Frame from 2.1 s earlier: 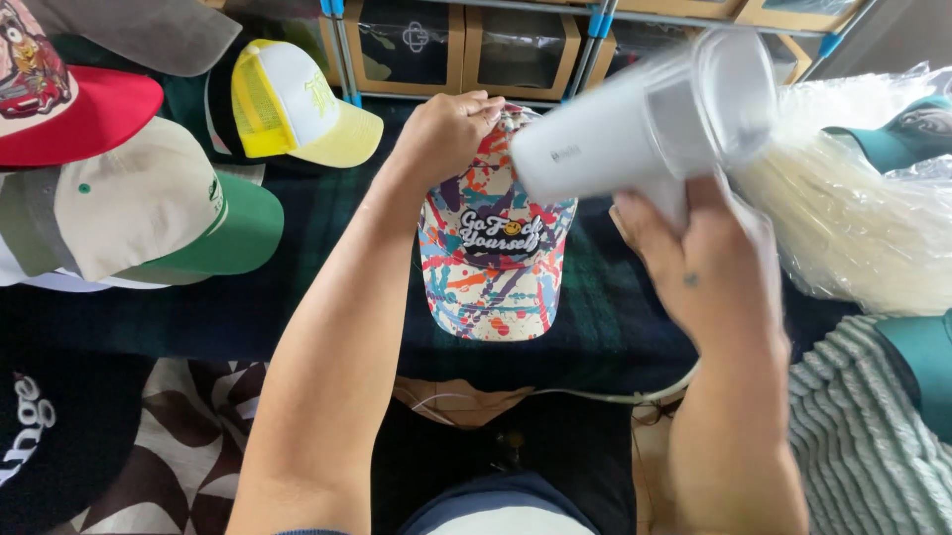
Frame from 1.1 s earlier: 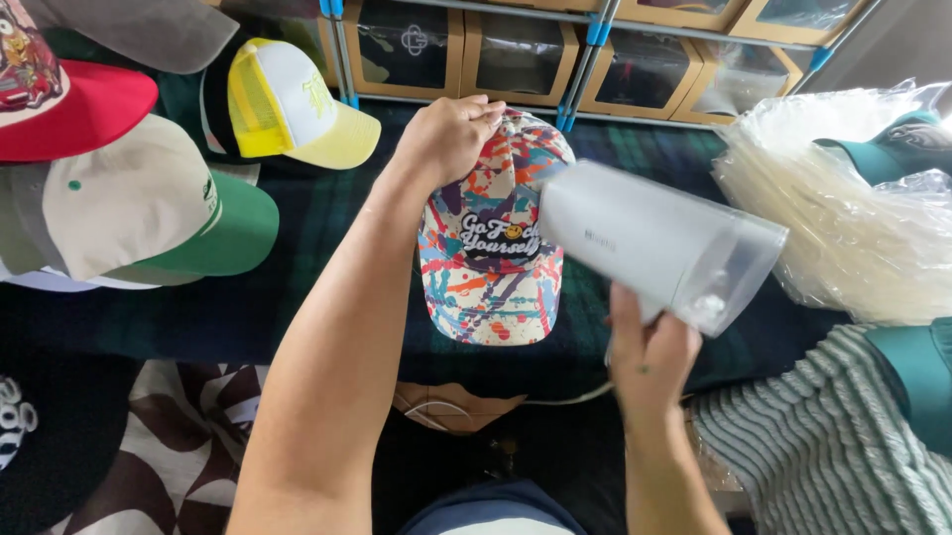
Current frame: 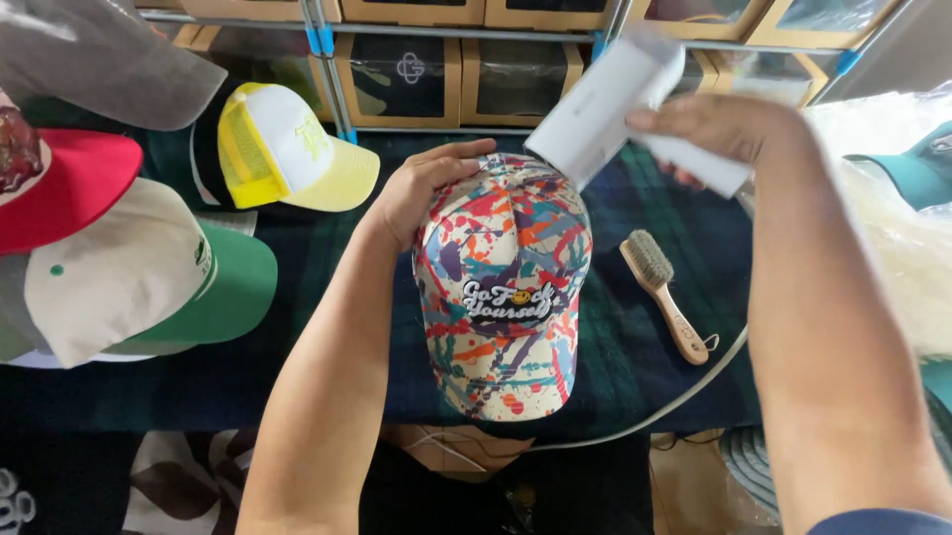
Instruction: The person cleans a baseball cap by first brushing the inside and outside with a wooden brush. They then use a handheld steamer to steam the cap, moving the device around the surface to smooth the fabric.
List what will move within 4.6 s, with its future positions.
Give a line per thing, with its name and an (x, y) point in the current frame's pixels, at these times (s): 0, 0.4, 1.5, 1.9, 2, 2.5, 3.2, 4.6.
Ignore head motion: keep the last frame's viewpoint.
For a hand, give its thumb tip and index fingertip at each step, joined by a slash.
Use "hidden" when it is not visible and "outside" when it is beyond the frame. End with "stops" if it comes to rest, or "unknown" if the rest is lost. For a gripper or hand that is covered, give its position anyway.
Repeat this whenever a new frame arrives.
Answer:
white handheld steamer: (613, 111) (672, 215) (690, 179) (663, 243) (694, 249) (610, 143) (664, 91) (510, 63)
paint-splatter baseball cap: (501, 285) (501, 286) (503, 287) (502, 288) (504, 290) (502, 291) (484, 268) (490, 294)
left hand: (470, 163)/(495, 149) (473, 168)/(492, 151) (471, 165)/(490, 149) (472, 165)/(492, 148) (473, 165)/(492, 150) (473, 163)/(495, 156) (681, 255)/(624, 176) (458, 99)/(431, 78)
right hand: (630, 121)/(647, 151) (683, 248)/(667, 242) (695, 218)/(689, 232) (674, 269)/(657, 288) (697, 284)/(680, 293) (630, 154)/(631, 188) (562, 242)/(570, 191) (469, 269)/(497, 207)

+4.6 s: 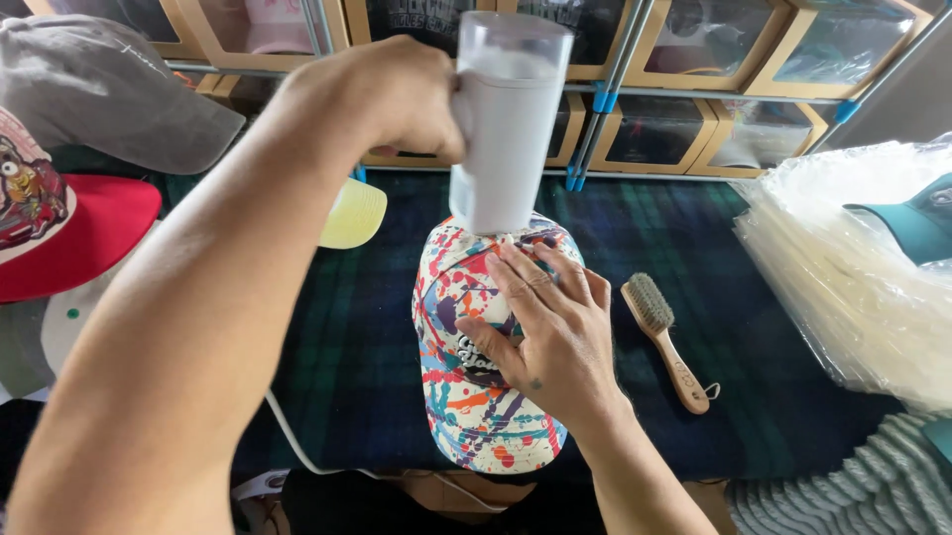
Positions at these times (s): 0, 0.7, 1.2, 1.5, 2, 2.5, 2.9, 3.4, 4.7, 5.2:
white handheld steamer: (506, 126) (425, 139) (383, 178) (335, 258) (356, 246) (395, 192) (384, 147) (498, 121) (395, 248) (487, 224)
paint-splatter baseball cap: (483, 345) (486, 341) (498, 337) (501, 335) (498, 333) (495, 336) (493, 333) (490, 339) (502, 342) (499, 328)
left hand: (455, 160)/(432, 138) (383, 182)/(371, 170) (355, 247)/(340, 219) (341, 308)/(335, 315) (361, 285)/(355, 291) (389, 229)/(378, 238) (367, 191)/(347, 182) (460, 147)/(441, 124) (418, 340)/(374, 317) (435, 258)/(428, 221)
right hand: (462, 321)/(492, 261) (515, 247)/(503, 254) (523, 214)/(516, 207) (521, 219)/(516, 203) (522, 216)/(515, 203) (520, 219)/(513, 206) (529, 221)/(525, 206) (528, 231)/(533, 217) (531, 226)/(512, 205) (556, 231)/(535, 239)

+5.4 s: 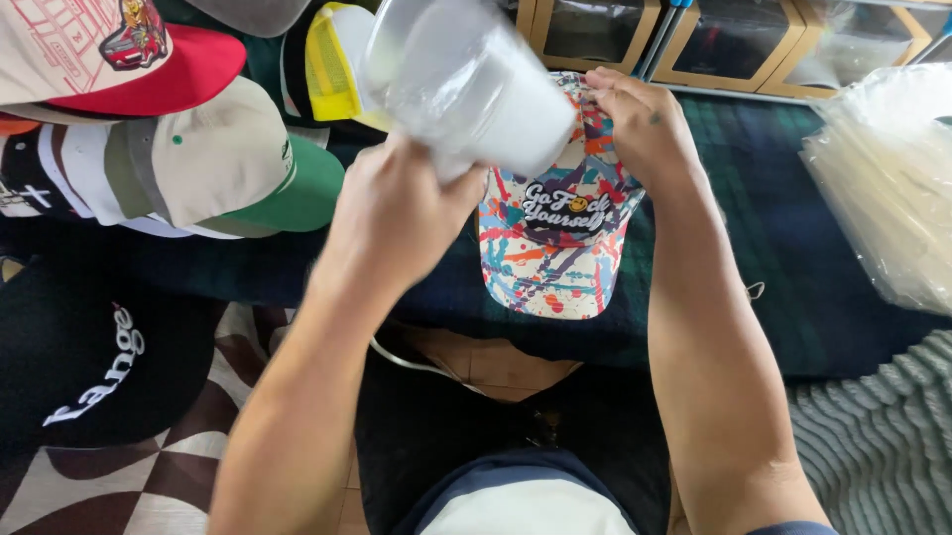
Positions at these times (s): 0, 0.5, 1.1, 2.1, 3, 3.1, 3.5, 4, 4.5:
white handheld steamer: (469, 92) (445, 185) (413, 201) (705, 280) (394, 221) (397, 226) (593, 249) (712, 254) (586, 266)
paint-splatter baseball cap: (556, 205) (565, 203) (559, 201) (555, 191) (558, 165) (558, 163) (546, 169) (553, 188) (551, 171)
left hand: (480, 165)/(446, 148) (471, 235)/(462, 216) (449, 251)/(446, 260) (497, 281)/(499, 260) (433, 281)/(499, 246) (431, 280)/(500, 245) (484, 272)/(504, 263) (479, 273)/(499, 260) (447, 270)/(493, 254)
right hand: (606, 89)/(585, 79) (609, 92)/(586, 77) (649, 81)/(639, 77) (693, 318)/(687, 327) (469, 238)/(473, 230) (479, 246)/(479, 238) (624, 325)/(634, 267) (716, 308)/(719, 304) (604, 331)/(649, 308)

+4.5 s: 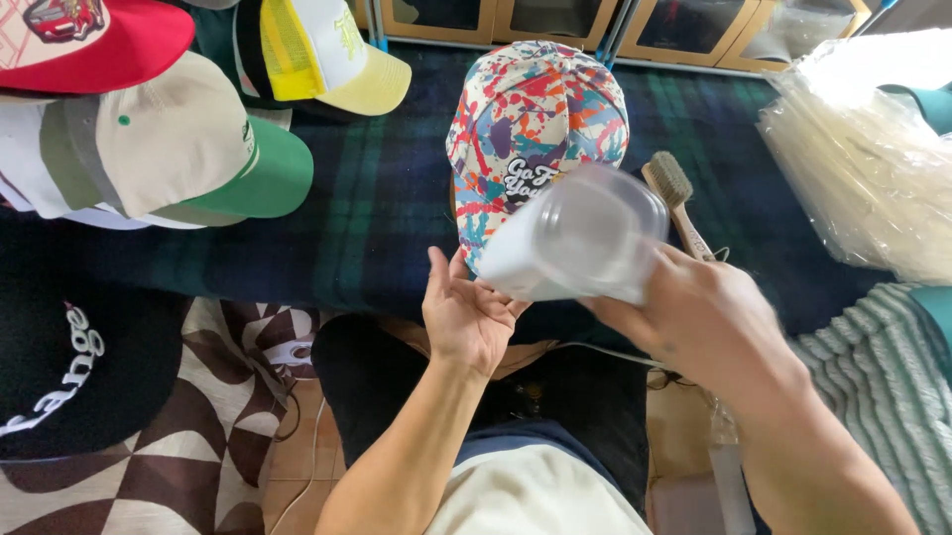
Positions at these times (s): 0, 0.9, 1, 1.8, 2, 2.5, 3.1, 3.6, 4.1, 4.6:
white handheld steamer: (573, 238) (637, 223) (677, 223) (705, 207) (683, 239) (685, 28) (713, 48) (713, 142) (714, 114) (707, 91)
paint-splatter baseball cap: (531, 146) (535, 156) (535, 163) (535, 169) stops
left hand: (433, 249)/(477, 231) (471, 251)/(488, 235) (471, 250)/(486, 233) (471, 251)/(482, 241) (470, 250)/(480, 241) (476, 252)/(488, 246) stops
right hand: (593, 300)/(635, 275) (658, 288)/(671, 266) (688, 278)/(701, 269) (666, 232)/(652, 261) (647, 239)/(636, 270) (690, 99)/(707, 68) (699, 137)/(718, 93) (692, 205)/(705, 221) (710, 148)/(702, 159) (716, 117)/(691, 133)

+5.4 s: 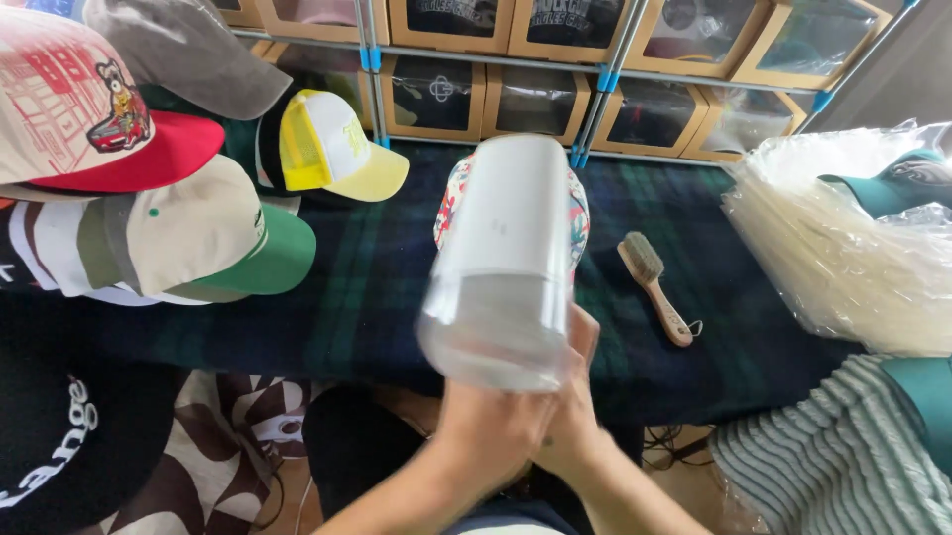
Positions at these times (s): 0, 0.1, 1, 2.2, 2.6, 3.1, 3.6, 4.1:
white handheld steamer: (503, 260) (430, 232) (455, 138) (367, 209) (366, 204) (359, 209) (360, 217) (360, 217)
wooden brush: (654, 287) (654, 287) (654, 287) (654, 287) (654, 287) (654, 287) (648, 279) (576, 202)
paint-splatter baseball cap: (452, 208) (452, 208) (507, 257) (506, 254) (506, 256) stops
left hand: (507, 351)/(499, 349) (500, 309)/(491, 302) (471, 204)/(427, 181) (377, 237)/(369, 248) (378, 222)/(365, 236) (368, 224)/(339, 239) (462, 316)/(445, 300) (466, 318)/(460, 308)
right hand: (518, 370)/(547, 314) (497, 355)/(501, 302) (542, 180)/(527, 162) (548, 178)/(531, 157) (542, 179)/(525, 160) (562, 177)/(545, 152) (649, 305)/(663, 301) (600, 255)/(598, 217)

